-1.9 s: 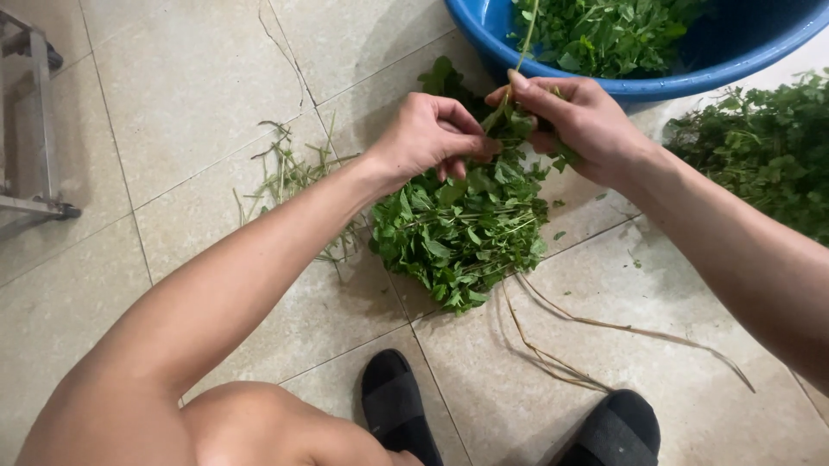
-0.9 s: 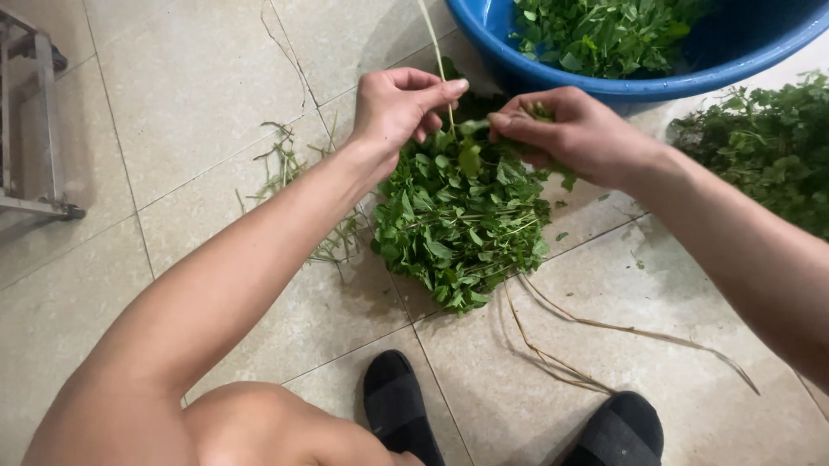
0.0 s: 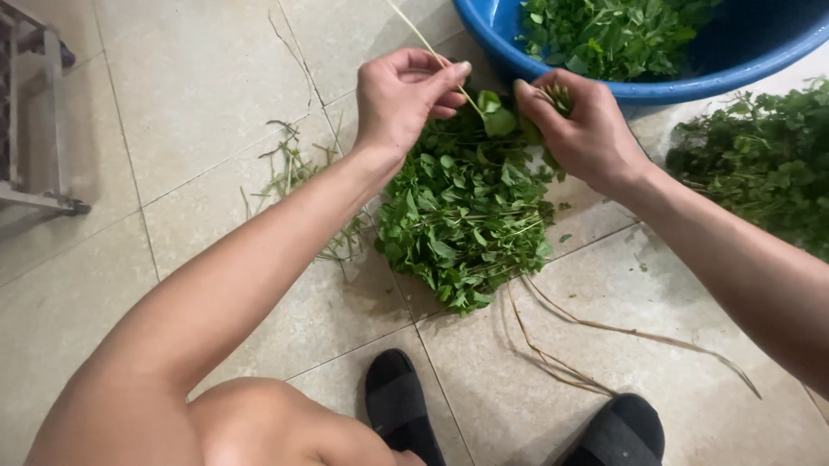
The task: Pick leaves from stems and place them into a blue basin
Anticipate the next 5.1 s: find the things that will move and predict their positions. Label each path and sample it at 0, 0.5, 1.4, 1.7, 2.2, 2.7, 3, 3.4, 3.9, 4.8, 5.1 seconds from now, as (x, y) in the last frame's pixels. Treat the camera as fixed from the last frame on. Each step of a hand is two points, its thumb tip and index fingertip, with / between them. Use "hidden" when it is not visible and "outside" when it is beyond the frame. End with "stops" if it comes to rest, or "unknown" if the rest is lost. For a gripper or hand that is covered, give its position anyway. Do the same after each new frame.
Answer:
thin green herb stem: (451, 75) (475, 87) hidden hidden hidden hidden hidden hidden hidden hidden hidden
thick herb stem with broad leaves: hidden hidden hidden (460, 227) (464, 153) (454, 148) (493, 133) (495, 127) (457, 126) (466, 107) (465, 105)
handful of plucked green leaves: (549, 123) (524, 125) (565, 140) (581, 143) (588, 147) (576, 114) (553, 118) (551, 117) (543, 149) (519, 148) (524, 141)
left hand: (466, 70)/(454, 68) (498, 86)/(487, 90) (447, 185)/(452, 187) (476, 223)/(466, 230) (458, 164)/(461, 156) (450, 164)/(453, 156) (484, 149)/(494, 141) (486, 143)/(498, 136) (461, 114)/(455, 106) (474, 87)/(458, 86) (476, 90)/(458, 86)
right hand: (517, 91)/(523, 113) (495, 99)/(499, 119) (542, 94)/(538, 109) (549, 100)/(545, 115) (541, 108)/(541, 122) (537, 74)/(530, 82) (503, 91)/(501, 103) (502, 126)/(503, 127) (497, 146)/(493, 158) (490, 127)/(480, 127) (484, 141)/(478, 139)

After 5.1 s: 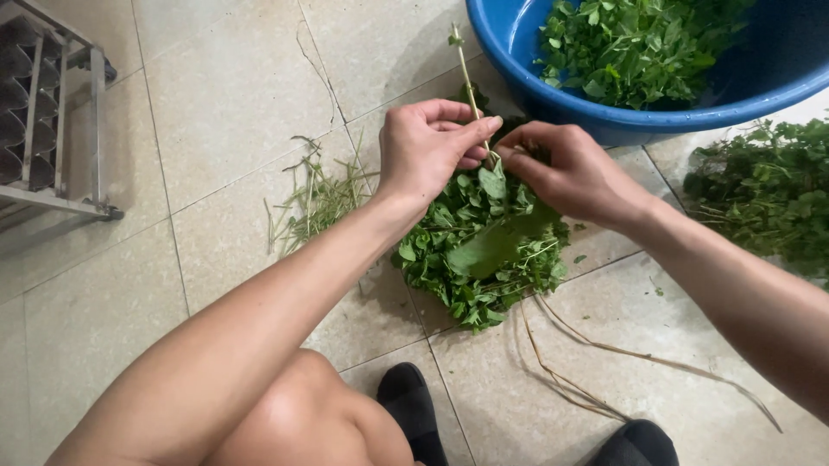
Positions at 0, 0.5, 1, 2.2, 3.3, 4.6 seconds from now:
thick herb stem with broad leaves: (482, 133) (485, 134) (464, 129) (475, 132) (488, 120) (460, 97)
handful of plucked green leaves: (539, 168) (534, 168) (552, 149) (565, 146) (537, 170) (552, 150)
left hand: (493, 121)/(477, 115) (492, 118)/(479, 110) (462, 99)/(457, 92) (483, 130)/(471, 122) (500, 120)/(491, 117) (476, 100)/(470, 98)
right hand: (500, 168)/(494, 164) (501, 163)/(493, 155) (545, 117)/(536, 128) (533, 104)/(522, 123) (507, 148)/(505, 162) (548, 112)/(535, 125)

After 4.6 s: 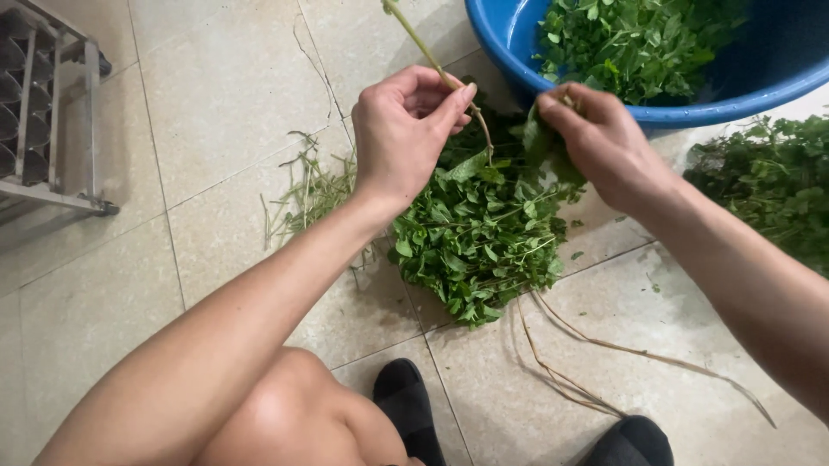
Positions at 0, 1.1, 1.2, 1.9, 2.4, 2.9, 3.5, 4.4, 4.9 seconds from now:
thick herb stem with broad leaves: (456, 88) (277, 79) (310, 136) hidden hidden hidden hidden hidden hidden
short leafy herb sprig: hidden hidden hidden (491, 214) (517, 173) (519, 161) (501, 176) (498, 146) hidden
handful of plucked green leaves: (549, 142) (549, 160) (551, 152) (598, 156) (590, 179) (566, 166) (543, 188) (537, 178) (542, 209)
left hand: (472, 91)/(466, 90) (361, 110)/(360, 116) (348, 141)/(349, 161) (506, 218)/(492, 229) (500, 204)/(486, 185) (506, 184)/(495, 173) (514, 149)/(510, 146) (489, 114)/(487, 115) (384, 161)/(386, 171)
right hand: (546, 104)/(532, 118) (541, 125)/(530, 131) (552, 118)/(541, 124) (574, 119)/(568, 118) (543, 160)/(551, 161) (516, 134)/(525, 137) (503, 182)/(506, 181) (495, 161)/(490, 163) (512, 185)/(522, 200)

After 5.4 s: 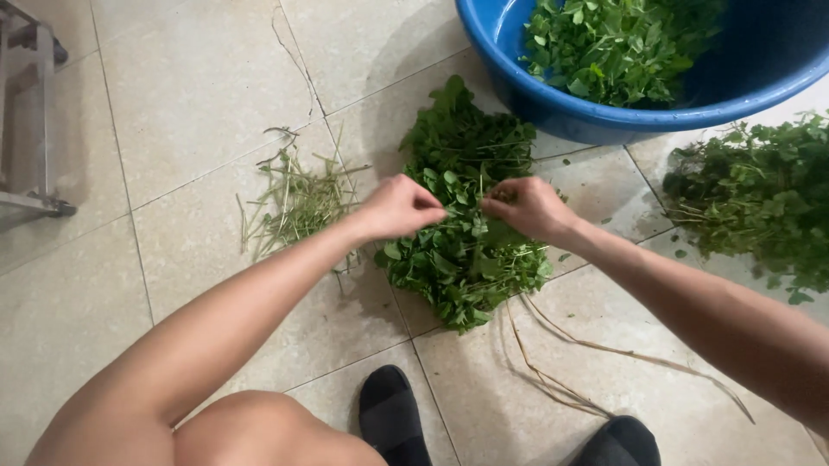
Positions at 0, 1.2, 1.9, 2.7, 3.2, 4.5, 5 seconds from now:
slender pale herb stem: (481, 214) (268, 298) (449, 100) (454, 91) (481, 116) hidden hidden
handful of plucked green leaves: (508, 223) (324, 300) (537, 186) (532, 175) (518, 175) (610, 45) (610, 45)
left hand: (442, 218)/(442, 216) (246, 307)/(249, 302) (445, 98)/(441, 96) (434, 75)/(429, 86) (476, 113)/(463, 113) (343, 158)/(349, 157) (401, 192)/(407, 190)
right hand: (478, 215)/(483, 209) (284, 291)/(285, 295) (503, 170)/(496, 173) (501, 155)/(500, 159) (481, 150)/(481, 143) (484, 146)/(481, 125) (490, 156)/(493, 148)

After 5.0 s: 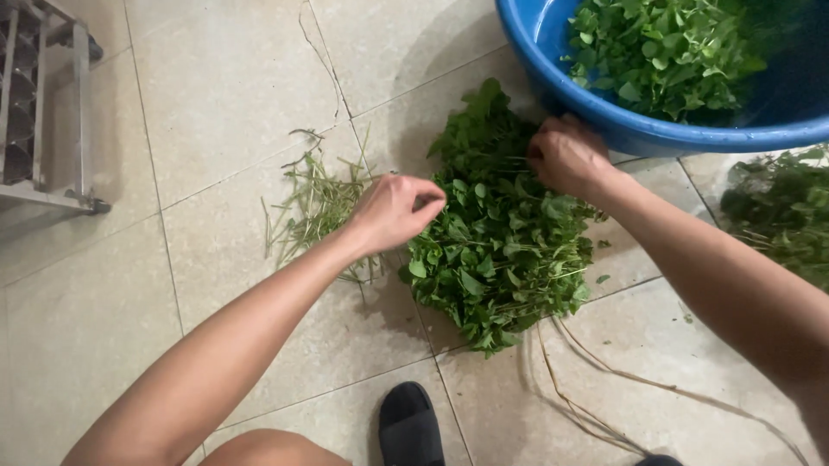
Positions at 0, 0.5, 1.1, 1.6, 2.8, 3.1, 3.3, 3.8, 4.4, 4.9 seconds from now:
long green herb stem: (512, 162) (515, 181) (551, 165) (555, 188) (514, 150) (518, 149) (519, 153) (513, 150) (411, 140) hidden
small handful of plucked green leaves: hidden hidden hidden hidden (572, 183) (566, 167) (579, 196) (576, 197) (588, 195) (592, 229)
left hand: (439, 209)/(445, 206) (502, 194)/(510, 191) (532, 196)/(543, 176) (540, 203)/(551, 189) (527, 141)/(521, 128) (532, 137)/(519, 126) (535, 144)/(520, 131) (525, 135)/(515, 126) (412, 118)/(410, 110) (494, 237)/(502, 232)
right hand: (533, 167)/(536, 157) (535, 152)/(521, 164) (602, 108)/(566, 108) (568, 156)/(555, 180) (528, 182)/(521, 182) (567, 139)/(551, 148) (556, 147)/(535, 176) (551, 171)/(538, 175) (586, 148)/(579, 165) (561, 240)/(572, 241)

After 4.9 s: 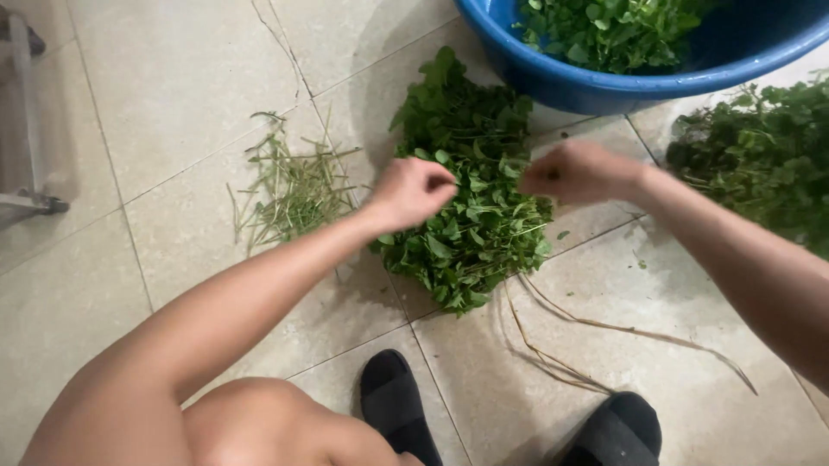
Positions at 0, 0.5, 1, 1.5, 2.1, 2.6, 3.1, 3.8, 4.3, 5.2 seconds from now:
small leafy herb sprig: hidden (527, 217) (502, 164) (513, 161) hidden hidden hidden hidden hidden hidden
small leafy herb sprig: hidden hidden hidden hidden (529, 189) (503, 165) (498, 145) hidden hidden hidden
branched leafy herb stem: hidden hidden hidden hidden hidden hidden hidden (504, 208) (495, 183) (451, 104)
small handful of plucked green leaves: (547, 179) (549, 215) (549, 162) (534, 167) (550, 181) (543, 144) (534, 149) (543, 198) (539, 170) (508, 199)
left hand: (455, 194)/(463, 190) (501, 208)/(508, 205) (503, 161)/(493, 151) (485, 143)/(482, 134) (351, 168)/(350, 165) (489, 183)/(491, 170) (493, 148)/(490, 138) (466, 206)/(467, 201) (477, 185)/(486, 171) (402, 9)/(398, 5)
right hand: (518, 192)/(530, 193) (523, 231)/(529, 222) (519, 170)/(507, 169) (510, 148)/(510, 157) (528, 199)/(534, 195) (517, 152)/(521, 142) (504, 129)/(493, 127) (520, 207)/(527, 206) (515, 175)/(528, 179) (477, 216)/(461, 207)

